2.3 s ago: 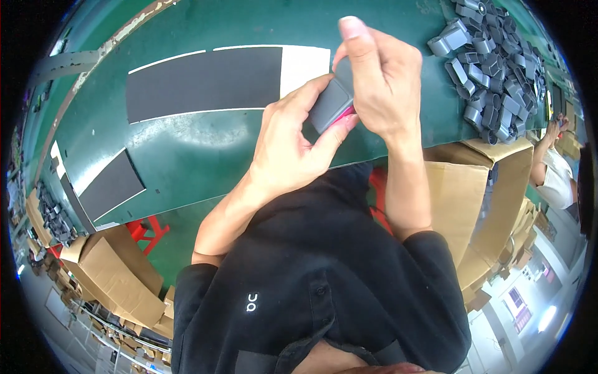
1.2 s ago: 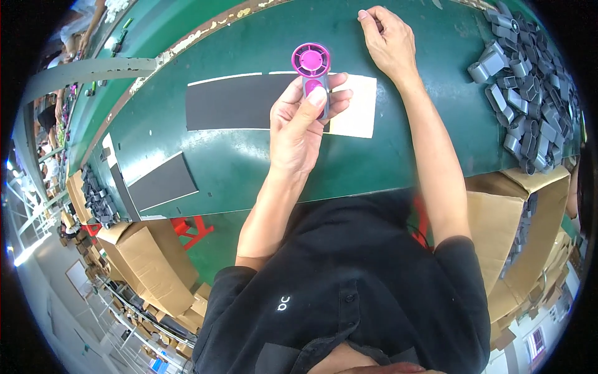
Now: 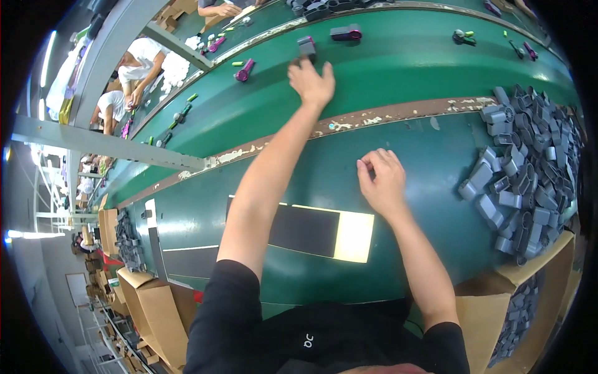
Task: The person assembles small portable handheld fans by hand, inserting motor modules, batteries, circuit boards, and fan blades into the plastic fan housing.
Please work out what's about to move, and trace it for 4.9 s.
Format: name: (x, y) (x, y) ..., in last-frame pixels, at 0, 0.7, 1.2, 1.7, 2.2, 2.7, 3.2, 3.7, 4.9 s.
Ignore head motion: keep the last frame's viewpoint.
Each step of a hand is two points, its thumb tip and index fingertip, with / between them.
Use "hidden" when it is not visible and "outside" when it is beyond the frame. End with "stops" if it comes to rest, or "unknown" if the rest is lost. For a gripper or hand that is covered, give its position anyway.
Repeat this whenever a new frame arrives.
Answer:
magenta fan front with wired battery: (245, 70) (256, 65) (319, 89) (405, 235) (438, 266) (445, 256) (422, 243) (401, 255) (359, 259)
gray plastic fan housing: (477, 178) (477, 178) (477, 178) (477, 178) (477, 178) (460, 188) (287, 206) (333, 228) (350, 232)
left hand: (328, 67)/(302, 53) (262, 72)/(252, 66) (314, 92)/(315, 84) (393, 235)/(406, 214) (433, 255)/(440, 235) (452, 177)/(453, 164) (262, 188)/(276, 167) (315, 206)/(346, 207) (350, 244)/(345, 199)
right hand: (362, 163)/(368, 167) (358, 165)/(369, 173) (387, 143)/(371, 154) (421, 201)/(423, 188) (421, 254)/(424, 232) (435, 259)/(443, 242) (432, 246)/(435, 225) (426, 260)/(426, 232) (403, 254)/(385, 230)

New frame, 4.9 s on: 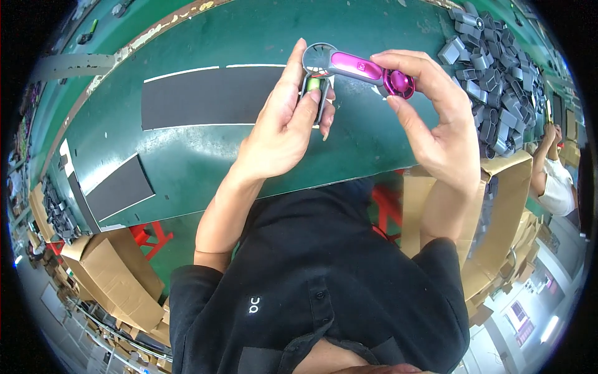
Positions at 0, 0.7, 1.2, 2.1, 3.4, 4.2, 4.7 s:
magenta fan front with wired battery: (372, 73) (220, 53) (231, 49) (253, 49) (272, 46) (314, 51) (314, 55)
gray plastic fan housing: (317, 79) (192, 66) (206, 59) (232, 61) (254, 61) (286, 66) (292, 68)
black foam sheet on pale backing: (235, 95) (241, 96) (239, 98) (261, 97) (251, 103) stops
small black foam pad: hidden hidden hidden hidden (306, 57) (312, 71) (311, 85)
left hand: (317, 95)/(304, 45) (196, 73)/(202, 53) (214, 64)/(216, 46) (240, 60)/(235, 40) (262, 68)/(232, 44) (282, 114)/(270, 32) (284, 114)/(279, 33)
right hand: (399, 100)/(379, 63) (292, 130)/(304, 83) (325, 91)/(317, 62) (324, 98)/(292, 53) (314, 62)/(318, 57) (324, 73)/(328, 64) (317, 86)/(323, 78)

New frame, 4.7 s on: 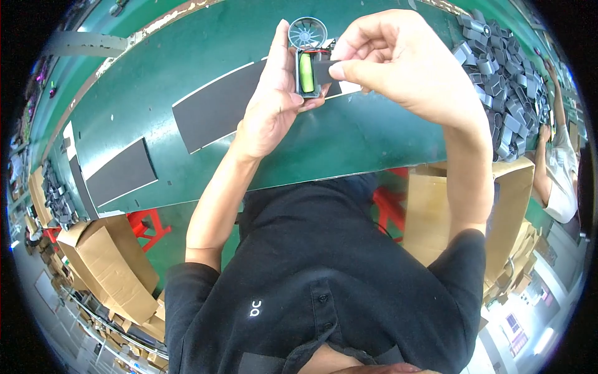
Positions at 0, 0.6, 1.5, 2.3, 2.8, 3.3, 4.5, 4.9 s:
gray plastic fan housing: (307, 56) (310, 55) (324, 57) (321, 55) (318, 50) (315, 47) (311, 52) (310, 50)
small black foam pad: (326, 71) (320, 39) (321, 10) (328, 83) (320, 80) (319, 77) (315, 78) (314, 76)
left hand: (299, 98)/(296, 24) (303, 94)/(286, 25) (324, 84)/(302, 29) (308, 80)/(292, 32) (305, 83)/(291, 28) (305, 81)/(287, 30) (313, 88)/(293, 39) (311, 84)/(285, 31)
right hand: (332, 72)/(338, 66) (332, 58)/(332, 40) (341, 46)/(346, 8) (344, 77)/(346, 77) (331, 68)/(334, 69) (334, 66)/(332, 75) (330, 69)/(333, 63) (324, 67)/(324, 66)

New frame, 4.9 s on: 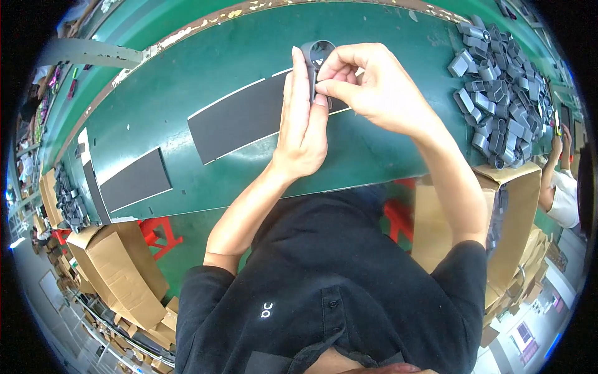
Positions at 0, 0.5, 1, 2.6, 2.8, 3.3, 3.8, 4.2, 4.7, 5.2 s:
magenta fan front with wired battery: hidden hidden hidden (315, 77) (332, 76) (342, 80) (328, 92) (340, 96) (336, 85) (338, 82)
gray plastic fan housing: (316, 67) (318, 68) (311, 66) (296, 72) (307, 70) (317, 72) (303, 79) (313, 85) stops
small black foam pad: (320, 92) (323, 89) (314, 87) (296, 84) (306, 87) (302, 90) (298, 93) (308, 97) (300, 91) hidden
left hand: (318, 99)/(291, 50) (320, 96)/(297, 52) (317, 91)/(287, 51) (299, 94)/(274, 55) (307, 102)/(282, 50) (307, 93)/(291, 47) (295, 109)/(286, 55) (285, 104)/(292, 55) (304, 92)/(298, 61) (319, 102)/(300, 55)
right hand: (329, 83)/(329, 82) (329, 82)/(326, 81) (329, 79)/(332, 81) (338, 61)/(389, 6) (342, 74)/(367, 24) (311, 80)/(314, 54) (335, 88)/(340, 44) (351, 78)/(325, 102) (335, 94)/(338, 56) (334, 91)/(332, 53)

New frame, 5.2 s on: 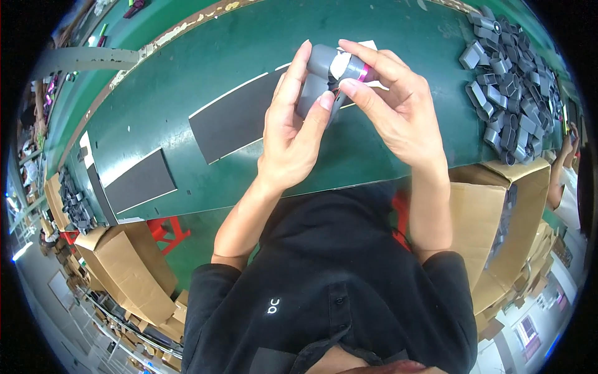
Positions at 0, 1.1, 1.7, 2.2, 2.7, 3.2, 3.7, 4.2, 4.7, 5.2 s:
magenta fan front with wired battery: (349, 77) (355, 81) (352, 86) (362, 89) (372, 127) (380, 122) (316, 80) (312, 49) outside outside
gray plastic fan housing: (317, 79) (328, 78) (329, 81) (337, 86) (361, 108) (370, 106) (330, 95) (319, 57) outside outside
left hand: (328, 98)/(306, 47) (331, 107)/(316, 46) (325, 107)/(316, 51) (344, 113)/(334, 55) (364, 126)/(369, 81) (371, 136)/(357, 98) (327, 101)/(333, 74) (319, 67)/(317, 54) outside outside
right hand: (344, 87)/(341, 46) (355, 79)/(346, 46) (348, 86)/(337, 54) (357, 85)/(347, 55) (390, 53)/(355, 70) (407, 47)/(374, 73) (431, 18)/(394, 26) outside/(376, 1) (365, 5)/(366, 12) (359, 11)/(363, 14)

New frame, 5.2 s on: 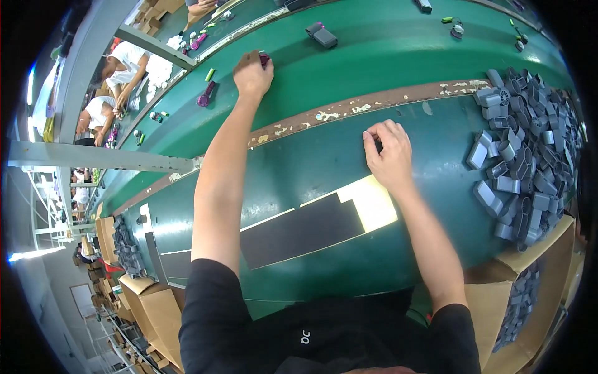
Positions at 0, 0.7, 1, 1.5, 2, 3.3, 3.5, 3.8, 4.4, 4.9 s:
magenta fan front with wired battery: (263, 60) (440, 187) (441, 207) (444, 195) (409, 220) (344, 236) (345, 243) (339, 243) (347, 242) (348, 252)
gray plastic fan housing: (480, 150) (480, 150) (482, 140) (364, 148) (316, 203) (327, 234) (328, 229) (327, 225) (335, 236) (335, 243)
left hand: (268, 62)/(257, 57) (421, 168)/(435, 101) (482, 153)/(465, 123) (369, 152)/(364, 130) (301, 194)/(329, 185) (326, 249)/(344, 215) (327, 242)/(333, 200) (326, 240)/(323, 196) (332, 246)/(331, 206) (333, 252)/(328, 209)
right hand: (368, 135)/(373, 137) (426, 184)/(443, 161) (430, 208)/(448, 195) (450, 198)/(445, 188) (433, 227)/(423, 200) (386, 215)/(366, 193) (389, 223)/(367, 203) (381, 224)/(362, 205) (367, 239)/(363, 216) (337, 243)/(333, 215)

